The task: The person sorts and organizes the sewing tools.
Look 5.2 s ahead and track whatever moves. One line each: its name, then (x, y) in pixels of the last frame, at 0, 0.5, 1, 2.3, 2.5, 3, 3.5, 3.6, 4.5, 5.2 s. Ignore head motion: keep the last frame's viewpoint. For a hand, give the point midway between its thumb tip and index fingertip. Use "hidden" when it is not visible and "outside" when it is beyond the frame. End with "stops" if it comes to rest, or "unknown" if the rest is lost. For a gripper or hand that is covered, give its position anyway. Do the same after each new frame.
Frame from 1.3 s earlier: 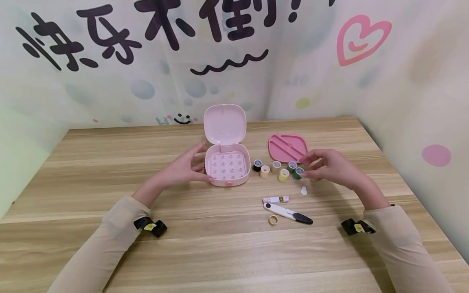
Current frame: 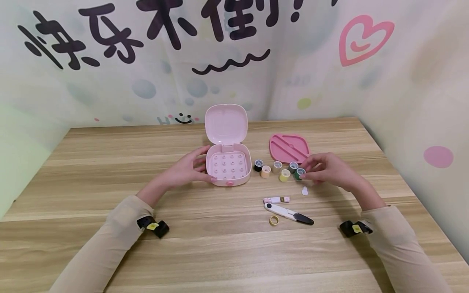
green thread spool: (300, 173) (301, 172) (302, 168) (280, 154) (275, 152) (262, 152) (254, 150) (252, 150) (241, 149) (240, 150)
right hand: (301, 174) (302, 173) (302, 169) (281, 155) (276, 153) (262, 152) (254, 150) (253, 150) (240, 147) (240, 149)

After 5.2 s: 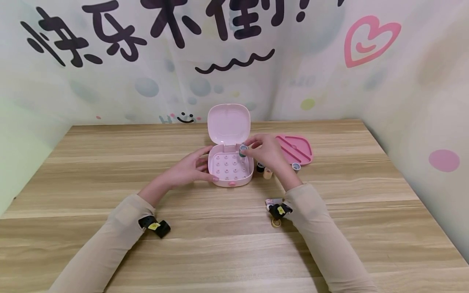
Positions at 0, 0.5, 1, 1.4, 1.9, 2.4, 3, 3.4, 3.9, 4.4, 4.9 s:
right hand: (242, 149) (242, 149) (241, 150) (241, 150) (241, 149) (243, 149) (246, 148) (249, 148) (257, 150) (270, 151) (283, 154)

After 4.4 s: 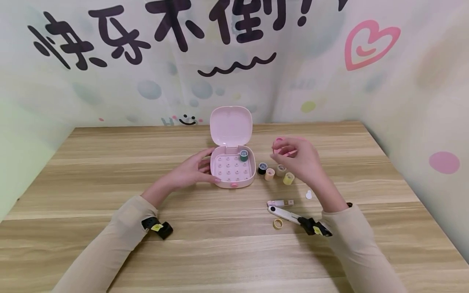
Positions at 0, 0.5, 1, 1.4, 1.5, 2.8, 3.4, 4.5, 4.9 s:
gray thread spool: (297, 170) (297, 170) (297, 170) (297, 170) (297, 170) (299, 164) (293, 155) (274, 148) (265, 147)
right hand: (272, 153) (285, 156) (299, 160) (299, 166) (298, 167) (300, 164) (295, 154) (273, 148) (264, 147)

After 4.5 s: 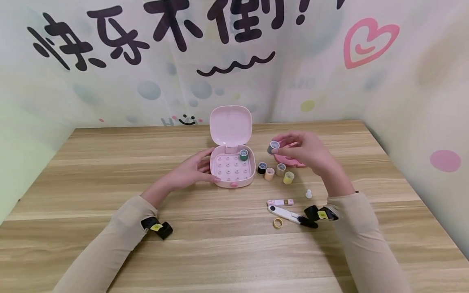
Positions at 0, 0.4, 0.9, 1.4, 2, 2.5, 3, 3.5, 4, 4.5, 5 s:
gray thread spool: (273, 147) (265, 147) (259, 145) (251, 145) (243, 147) (238, 149) (235, 150) (235, 152) stops
right hand: (273, 147) (263, 146) (258, 145) (249, 144) (241, 146) (237, 147) (234, 149) (234, 152) stops

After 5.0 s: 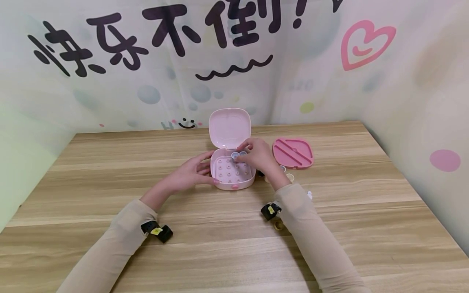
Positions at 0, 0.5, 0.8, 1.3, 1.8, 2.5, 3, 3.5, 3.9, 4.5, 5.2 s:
right hand: (236, 155) (242, 152) (244, 152) (247, 153) (256, 157) (272, 161) (285, 169) (291, 174) stops

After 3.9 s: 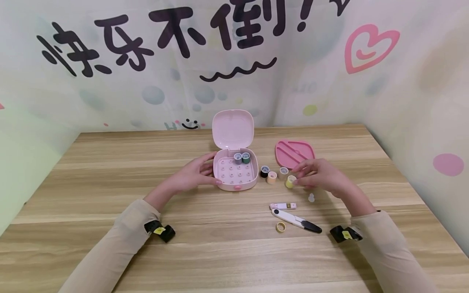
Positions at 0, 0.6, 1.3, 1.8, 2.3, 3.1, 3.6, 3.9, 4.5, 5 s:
yellow thread spool: (291, 181) (291, 182) (291, 179) (289, 171) (280, 160) (255, 151) (245, 151) (240, 151) (234, 153) (231, 155)
right hand: (292, 179) (291, 182) (291, 179) (290, 171) (281, 160) (254, 150) (244, 149) (240, 150) (233, 152) (230, 155)

